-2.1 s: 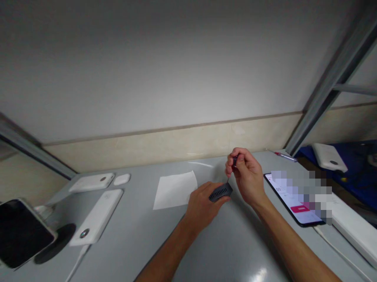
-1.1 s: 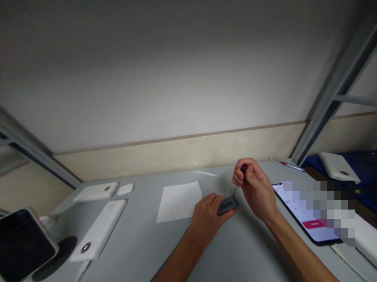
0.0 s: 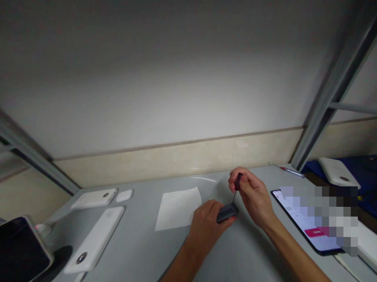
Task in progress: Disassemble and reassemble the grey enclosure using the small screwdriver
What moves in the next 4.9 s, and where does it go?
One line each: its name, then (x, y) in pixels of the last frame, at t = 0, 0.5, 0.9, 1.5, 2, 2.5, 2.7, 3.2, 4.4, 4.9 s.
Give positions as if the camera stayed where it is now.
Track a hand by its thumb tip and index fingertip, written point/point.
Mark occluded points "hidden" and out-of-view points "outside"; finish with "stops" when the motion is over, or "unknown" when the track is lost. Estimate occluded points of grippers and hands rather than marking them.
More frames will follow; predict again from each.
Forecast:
small screwdriver: (237, 186) (236, 187) (235, 188) (238, 187) (238, 184) (233, 190) (235, 189) (239, 184) (242, 184) (230, 194)
left hand: (232, 217)/(224, 213) (233, 216)/(224, 213) (232, 217)/(223, 213) (233, 218)/(223, 213) (236, 218)/(229, 206) (236, 217)/(231, 204) (236, 216)/(231, 203) (236, 218)/(231, 204) (231, 214)/(223, 200) (236, 219)/(230, 207)
right hand: (242, 174)/(234, 181) (239, 175)/(232, 180) (235, 178)/(230, 183) (243, 171)/(234, 180) (241, 174)/(232, 175) (233, 180)/(226, 184) (239, 175)/(226, 175) (245, 171)/(234, 174) (252, 169)/(242, 176) (235, 181)/(236, 185)

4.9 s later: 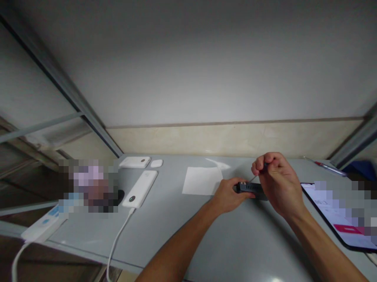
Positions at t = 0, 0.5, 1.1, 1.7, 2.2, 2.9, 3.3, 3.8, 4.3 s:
small screwdriver: (260, 171) (256, 173) (255, 177) (257, 174) (253, 170) (257, 166) (260, 166) (257, 170) (258, 172)
left hand: (256, 197)/(251, 187) (260, 200)/(255, 192) (260, 200)/(256, 190) (261, 199)/(257, 190) (259, 198)/(256, 191) (258, 197)/(253, 190) (257, 197)/(253, 190) (256, 196)/(252, 192) (255, 198)/(248, 195)
right hand: (270, 158)/(268, 164) (262, 162)/(261, 167) (261, 172)/(261, 176) (264, 163)/(259, 166) (255, 165)/(247, 157) (259, 157)/(253, 156) (265, 159)/(258, 155) (261, 163)/(250, 163) (264, 163)/(253, 165)

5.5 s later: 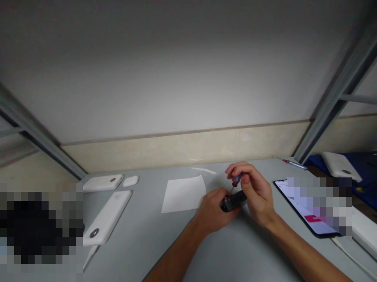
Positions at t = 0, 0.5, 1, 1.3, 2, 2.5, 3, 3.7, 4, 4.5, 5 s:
small screwdriver: (235, 183) (235, 181) (233, 182) (235, 181) (230, 185) (231, 187) (250, 174) (246, 174) (240, 177) stops
left hand: (238, 207)/(232, 202) (239, 208)/(236, 198) (232, 204)/(234, 202) (231, 203)/(232, 204) (228, 209)/(227, 208) (227, 208)/(228, 206) (226, 209)/(225, 207) (226, 202)/(228, 203) (235, 202)/(231, 195) stops
right hand: (241, 175)/(231, 177) (234, 176)/(230, 176) (238, 176)/(230, 174) (234, 178)/(230, 173) (233, 180)/(226, 175) (230, 186)/(223, 185) (256, 165)/(250, 162) (250, 164)/(247, 161) (246, 169)/(242, 167) stops

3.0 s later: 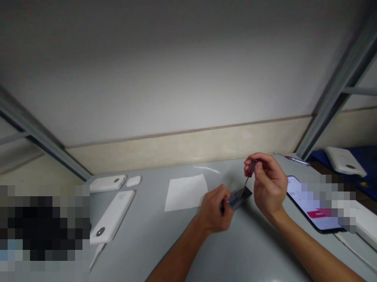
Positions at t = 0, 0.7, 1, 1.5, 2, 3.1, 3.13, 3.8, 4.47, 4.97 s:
grey enclosure: (237, 199) (237, 196) (236, 195) (236, 194) (236, 194) (242, 198) (242, 198) (238, 198) (236, 198) (217, 180)
small screwdriver: (250, 172) (246, 172) (239, 175) (239, 175) (239, 175) (253, 165) (253, 165) (253, 164) (255, 169) (248, 160)
left hand: (228, 206)/(226, 205) (227, 199)/(229, 201) (236, 200)/(232, 193) (236, 199)/(232, 194) (236, 199)/(232, 194) (197, 179)/(197, 185) (195, 180)/(195, 186) (238, 202)/(239, 192) (239, 203)/(242, 188) (214, 175)/(217, 173)
right hand: (255, 163)/(250, 160) (250, 162)/(246, 159) (245, 167)/(242, 165) (244, 168)/(240, 167) (245, 167)/(241, 166) (259, 153)/(259, 151) (259, 153)/(260, 151) (262, 153)/(264, 152) (260, 160)/(261, 160) (244, 157)/(244, 154)

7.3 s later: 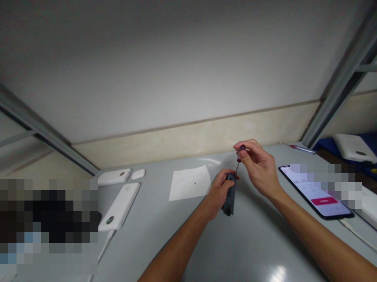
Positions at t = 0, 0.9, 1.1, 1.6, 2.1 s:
small screwdriver: (240, 157) (239, 161) (243, 159) (243, 157) (249, 154)
right hand: (239, 150)/(235, 149) (240, 152)/(233, 159) (249, 146)/(237, 150) (249, 145)/(237, 146) (253, 139)/(248, 141)

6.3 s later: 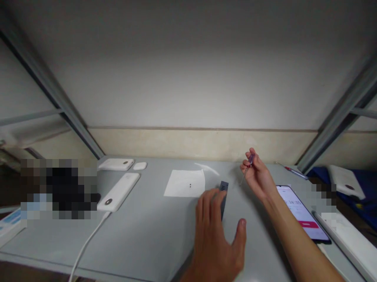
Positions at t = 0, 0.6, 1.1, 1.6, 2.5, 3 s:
grey enclosure: (223, 199) (228, 191) (226, 192) stops
small screwdriver: (250, 162) (245, 160) (241, 162) (232, 168) (226, 172) (226, 174)
right hand: (251, 156)/(252, 150) (248, 155)/(247, 149) (245, 157)/(244, 151) (236, 161)/(234, 156) (228, 167)/(220, 166) (230, 167)/(227, 173)

